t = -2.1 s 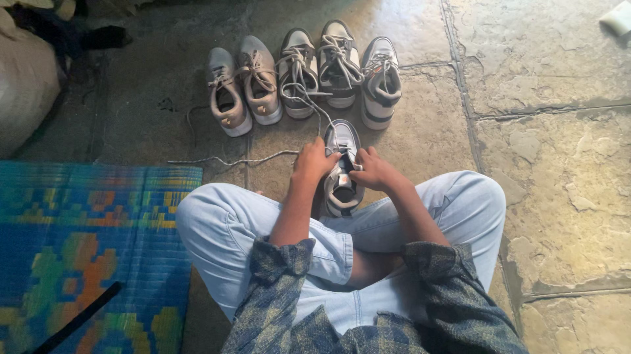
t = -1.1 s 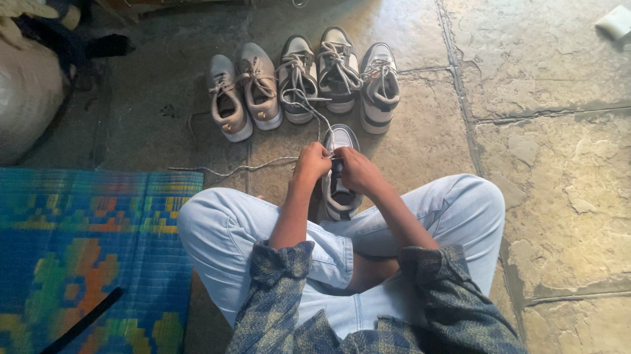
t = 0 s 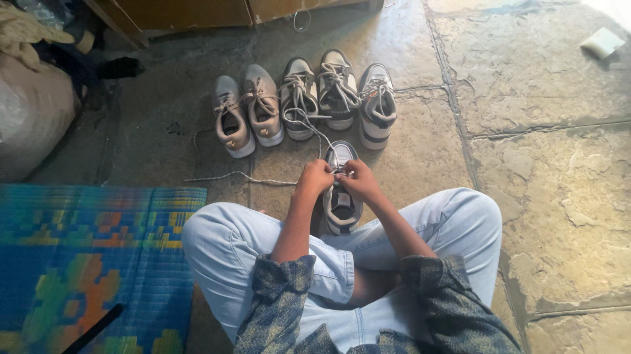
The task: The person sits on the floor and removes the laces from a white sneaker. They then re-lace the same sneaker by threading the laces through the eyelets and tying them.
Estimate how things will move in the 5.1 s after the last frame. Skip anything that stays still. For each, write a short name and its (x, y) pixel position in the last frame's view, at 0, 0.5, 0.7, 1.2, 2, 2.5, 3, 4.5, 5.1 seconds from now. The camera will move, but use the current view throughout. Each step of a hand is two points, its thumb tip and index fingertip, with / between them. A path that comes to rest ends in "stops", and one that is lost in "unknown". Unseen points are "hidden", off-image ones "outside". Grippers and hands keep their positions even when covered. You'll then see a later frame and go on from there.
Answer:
right hand: (336, 177)/(345, 172) (355, 163)/(353, 163) (359, 157)/(356, 158) (342, 179)/(339, 172) (339, 176)/(339, 168) (350, 165)/(353, 162) (345, 165)/(348, 152) (334, 178)/(347, 143) (340, 180)/(340, 176)

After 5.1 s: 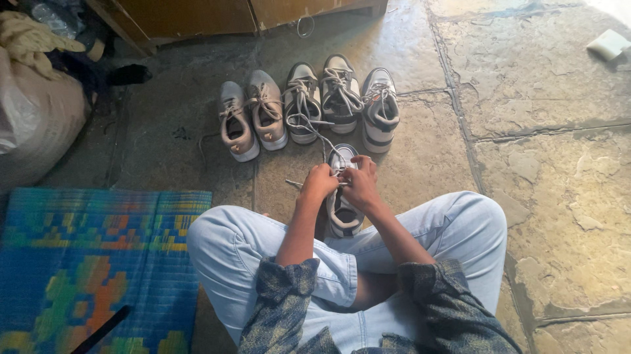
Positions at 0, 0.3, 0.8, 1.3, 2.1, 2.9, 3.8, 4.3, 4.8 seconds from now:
white shoelace: (339, 172) (349, 167) (338, 173) (337, 171) (343, 172) (370, 171) (347, 170) (270, 158) (246, 192)
left hand: (338, 180)/(331, 177) (333, 178)/(331, 173) (339, 180)/(331, 177) (333, 180)/(332, 175) (330, 177)/(327, 174) (354, 180)/(355, 157) (377, 188)/(380, 181) (230, 157)/(245, 159) (177, 152)/(138, 151)
right hand: (343, 185)/(343, 180) (372, 153)/(371, 146) (345, 184)/(345, 172) (346, 186)/(340, 179) (350, 175)/(351, 172) (422, 144)/(429, 132) (358, 180)/(349, 171) (377, 150)/(373, 151) (353, 175)/(350, 165)

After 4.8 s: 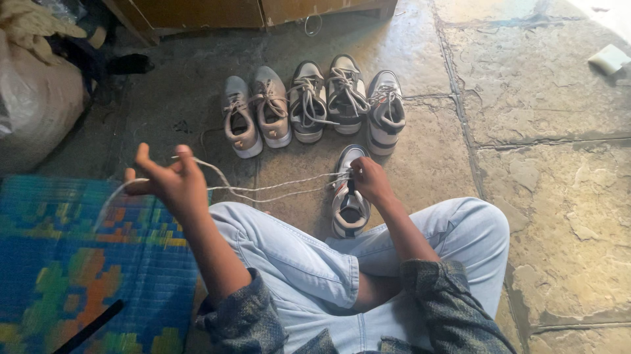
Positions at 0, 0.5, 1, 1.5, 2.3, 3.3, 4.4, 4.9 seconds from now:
white shoelace: (246, 189) (271, 185) (285, 188) (289, 186) (328, 184) (389, 163) (356, 175) (361, 161)
left hand: (179, 147)/(139, 144) (362, 199)/(354, 181) (367, 201)/(359, 182) (362, 203)/(355, 184) (357, 203)/(361, 186) (363, 194)/(359, 183) (363, 194)/(355, 181) (360, 201)/(359, 183)
right hand: (354, 175)/(352, 165) (357, 166)/(352, 162) (352, 164)/(355, 165) (352, 169)/(357, 168) (365, 144)/(367, 150) (470, 140)/(453, 146) (361, 175)/(358, 171) (369, 155)/(367, 151)

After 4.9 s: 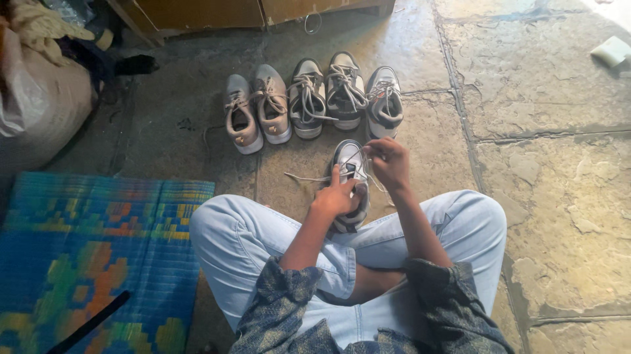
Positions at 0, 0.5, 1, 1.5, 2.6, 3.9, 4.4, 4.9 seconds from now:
white shoelace: (359, 157) (420, 152) (411, 173) (524, 209) (397, 135) (406, 139) (404, 140) (403, 145)
left hand: (360, 198)/(360, 181) (365, 192)/(361, 180) (364, 193)/(359, 182) (362, 189)/(356, 178) (358, 163)/(364, 164) (324, 153)/(326, 165) stops
right hand: (369, 152)/(367, 148) (450, 140)/(451, 138) (430, 141)/(425, 139) (613, 162)/(615, 167) (403, 134)/(400, 121) (444, 126)/(444, 121) (471, 123)/(470, 122) (472, 135)/(473, 134)

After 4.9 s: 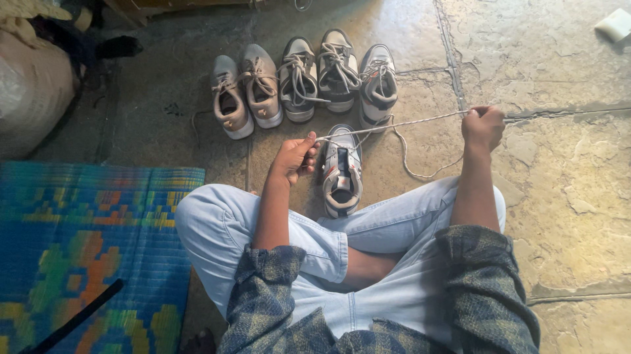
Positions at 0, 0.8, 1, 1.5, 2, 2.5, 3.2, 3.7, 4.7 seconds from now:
white shoelace: (399, 125) (399, 142) (401, 141) (401, 141) (401, 141) (402, 142) (357, 131) (336, 109) (318, 117)
left hand: (314, 133)/(317, 148) (322, 138)/(330, 148) (323, 140)/(329, 145) (329, 145)/(330, 147) (327, 145)/(329, 146) (329, 141)/(329, 146) (289, 121)/(294, 122) (196, 90)/(202, 89) (137, 121)/(141, 120)
right hand: (471, 114)/(472, 113) (345, 149)/(342, 150) (346, 146)/(343, 147) (349, 144)/(346, 146) (346, 148)/(342, 148) (342, 153)/(341, 150) (369, 134)/(367, 132) (429, 126)/(427, 118) (497, 116)/(497, 110)

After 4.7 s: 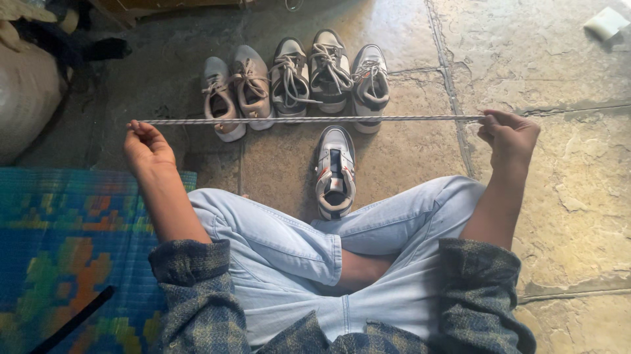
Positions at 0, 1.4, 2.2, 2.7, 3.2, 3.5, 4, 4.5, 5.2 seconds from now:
white shoelace: (311, 119) (343, 150) (337, 153) (333, 157) (337, 157) (343, 153) (335, 139) (348, 130) (353, 131)
left hand: (128, 125)/(132, 124) (331, 142)/(339, 151) (330, 150)/(338, 150) (330, 158)/(343, 157) (336, 157)/(339, 166) (323, 152)/(329, 151) (278, 133)/(283, 133) (270, 128)/(274, 128) (277, 127)/(278, 130)
right hand: (486, 116)/(486, 110) (356, 146)/(349, 142) (340, 159)/(334, 149) (336, 159)/(337, 152) (334, 163)/(337, 151) (348, 158)/(345, 157) (395, 147)/(388, 139) (432, 133)/(430, 124) (440, 140)/(436, 128)

